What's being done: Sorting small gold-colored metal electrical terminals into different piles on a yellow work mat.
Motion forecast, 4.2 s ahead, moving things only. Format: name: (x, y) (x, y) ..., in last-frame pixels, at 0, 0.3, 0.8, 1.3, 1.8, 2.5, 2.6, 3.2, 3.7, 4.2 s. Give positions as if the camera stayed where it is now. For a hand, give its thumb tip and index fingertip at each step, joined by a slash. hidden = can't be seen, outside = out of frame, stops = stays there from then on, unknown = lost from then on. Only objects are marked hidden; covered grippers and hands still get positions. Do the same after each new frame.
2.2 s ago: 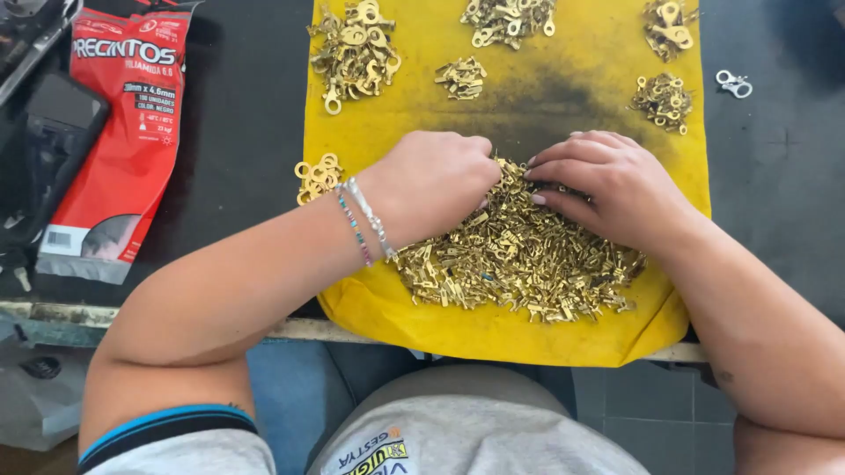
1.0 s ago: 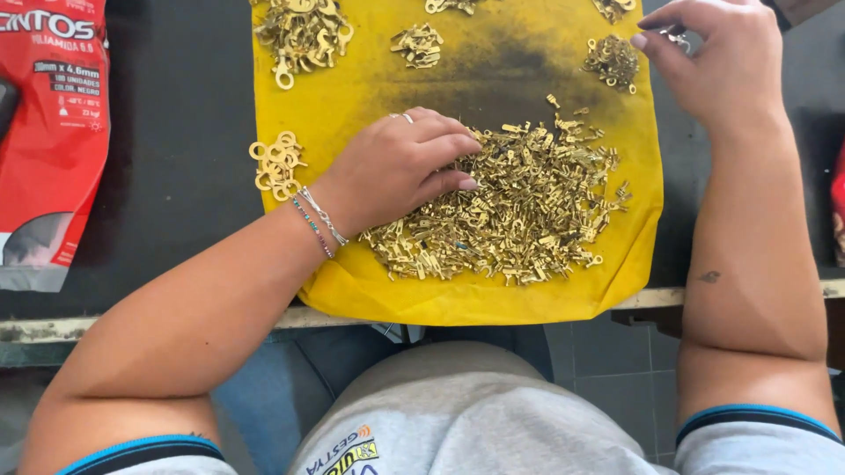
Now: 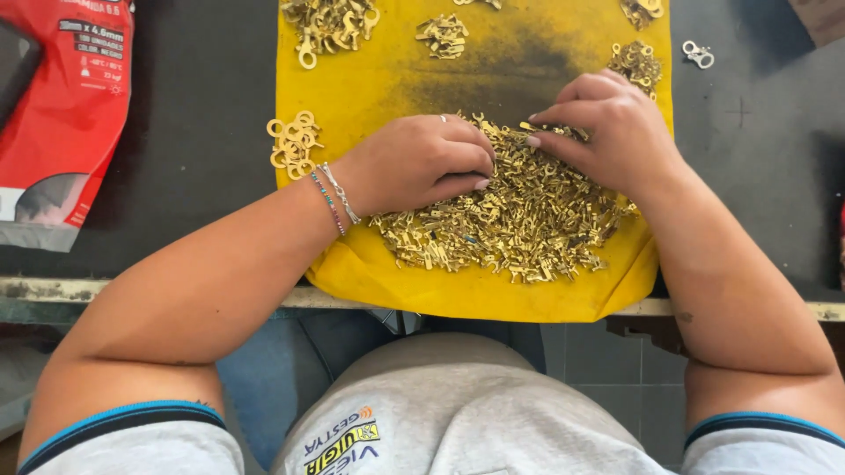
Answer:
slim gold spade terminal: hidden hidden hidden hidden hidden hidden hidden hidden (523, 115) (490, 71)
left hand: (485, 185)/(485, 176) (494, 184)/(490, 167) (491, 172)/(488, 163) (484, 172)/(482, 166) (482, 161)/(483, 159) (488, 159)/(487, 155) (485, 163)/(484, 160) (477, 171)/(479, 166) (486, 152)/(485, 115) (490, 187)/(485, 156)
right hand: (532, 142)/(536, 120) (535, 140)/(537, 129) (533, 137)/(534, 129) (526, 142)/(530, 124) (525, 129)/(525, 121) (535, 140)/(536, 129) (529, 126)/(533, 111) (531, 104)/(531, 91) (538, 125)/(535, 106) (503, 81)/(503, 66)

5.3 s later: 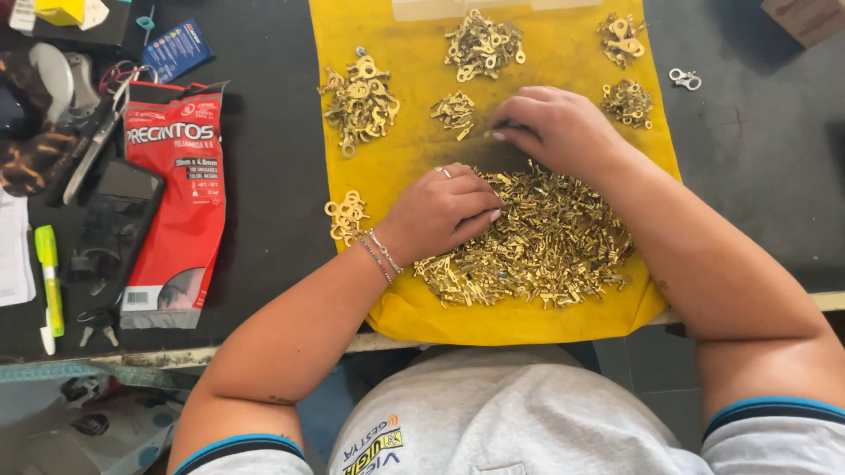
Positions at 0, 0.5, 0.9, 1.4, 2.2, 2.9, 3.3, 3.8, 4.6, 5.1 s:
left hand: (499, 214)/(500, 206) (496, 211)/(493, 208) (500, 210)/(490, 162) (477, 183)/(470, 158) (489, 208)/(481, 182) (481, 202)/(473, 188) (474, 203)/(471, 182) (474, 191)/(474, 180) (465, 193)/(472, 185) (465, 196)/(471, 189)
right hand: (499, 134)/(494, 125) (503, 183)/(500, 166) (504, 184)/(503, 168) (509, 180)/(509, 160) (509, 180)/(512, 161) (494, 181)/(496, 173) (491, 184)/(497, 177) (500, 151)/(499, 140) (510, 145)/(477, 128) (498, 203)/(498, 188)

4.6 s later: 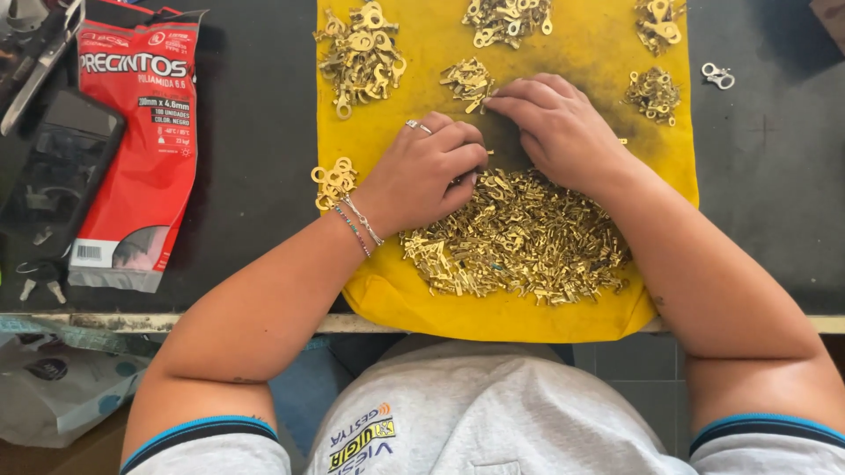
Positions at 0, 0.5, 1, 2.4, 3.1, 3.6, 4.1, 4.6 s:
small gold terminal: hidden hidden hidden (491, 165) (496, 151) (455, 117) (472, 66) hidden
small gold terminal: hidden hidden hidden hidden hidden (497, 178) (509, 171) (521, 121)
left hand: (471, 174)/(479, 165) (470, 177)/(477, 169) (480, 180)/(479, 173) (503, 185)/(494, 170) (496, 172)/(493, 171) (463, 126)/(466, 117) (477, 75)/(463, 74) (538, 156)/(525, 80)
right hand: (525, 125)/(492, 101) (504, 188)/(506, 171) (499, 186)/(506, 174) (495, 172)/(499, 165) (502, 152)/(499, 141) (507, 182)/(505, 180) (512, 171)/(513, 170) (524, 123)/(523, 116)

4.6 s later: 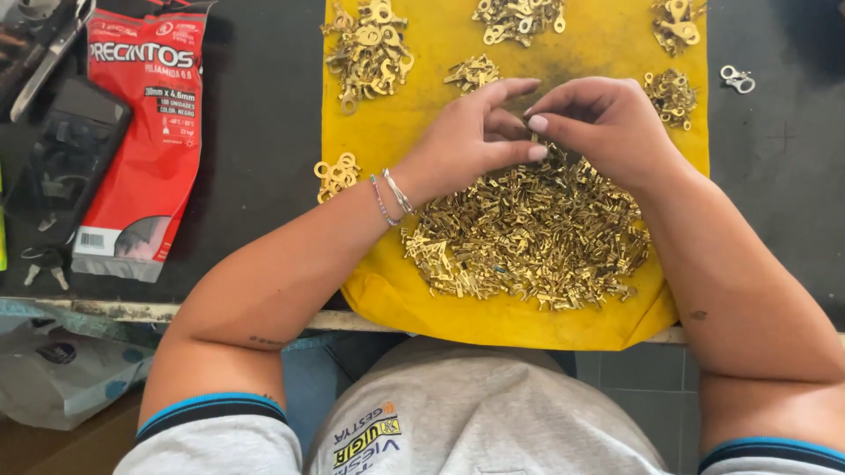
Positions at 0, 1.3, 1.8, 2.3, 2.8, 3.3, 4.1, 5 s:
small gold terminal: (531, 123) (538, 178) (493, 85) hidden hidden hidden hidden hidden
small gold terminal: hidden hidden (541, 152) (536, 149) (532, 147) (475, 83) hidden hidden
left hand: (546, 159)/(536, 81) (532, 195)/(534, 140) (492, 101)/(495, 78) (487, 115)/(490, 103) (518, 145)/(510, 129) (473, 86)/(466, 87) (472, 180)/(466, 169) (455, 158)/(465, 172)
right hand: (533, 125)/(532, 118) (537, 180)/(530, 172) (564, 166)/(557, 157) (538, 154)/(537, 135) (548, 147)/(546, 134) (529, 181)/(529, 166) (533, 227)/(510, 204) (534, 227)/(510, 201)

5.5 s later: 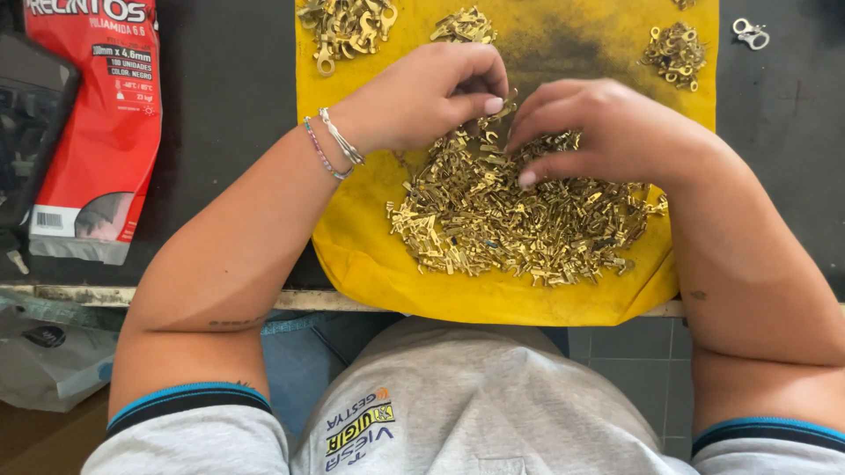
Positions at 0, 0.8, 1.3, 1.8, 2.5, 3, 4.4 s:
small gold terminal: (510, 100) (519, 96) (479, 15) hidden hidden hidden hidden
left hand: (497, 104)/(498, 101) (518, 100)/(519, 111) (487, 28)/(502, 37) (479, 14)/outside (534, 111)/(508, 121) (535, 112)/(519, 126) (451, 159)/(460, 154)
right hand: (525, 189)/(507, 156) (531, 106)/(536, 94) (542, 99)/(545, 83) (534, 107)/(539, 95) (538, 107)/(545, 89) (541, 120)/(544, 90) (498, 163)/(501, 151)

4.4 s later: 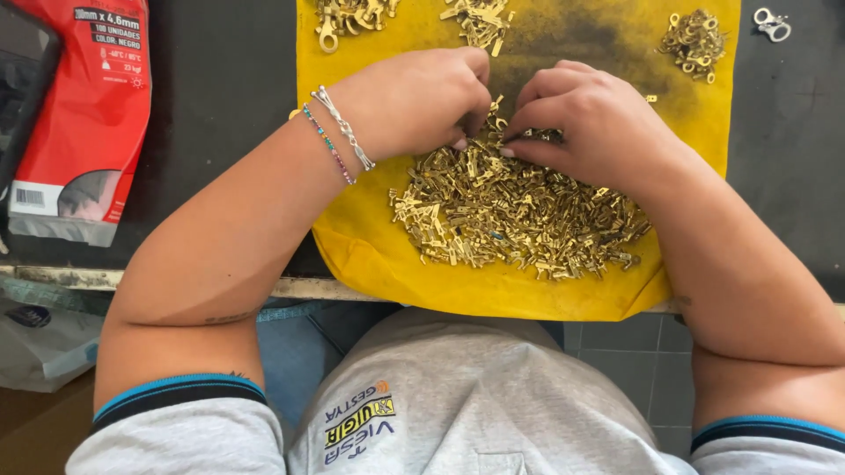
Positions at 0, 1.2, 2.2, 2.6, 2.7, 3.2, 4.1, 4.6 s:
small gold terminal: hidden hidden hidden hidden (524, 130) (534, 87) hidden hidden
left hand: (458, 145)/(467, 140) (499, 156)/(498, 132) (472, 16)/(462, 12) (485, 32)/(493, 30) (500, 63)/(497, 61) (514, 86)/(499, 87) (487, 146)/(483, 124) (487, 122)/(481, 133)
right hand: (507, 151)/(511, 139) (551, 112)/(556, 99) (525, 147)/(529, 134) (529, 142)/(531, 131) (534, 136)/(536, 122) (545, 96)/(548, 83) (529, 93)/(540, 78) (531, 96)/(538, 83)

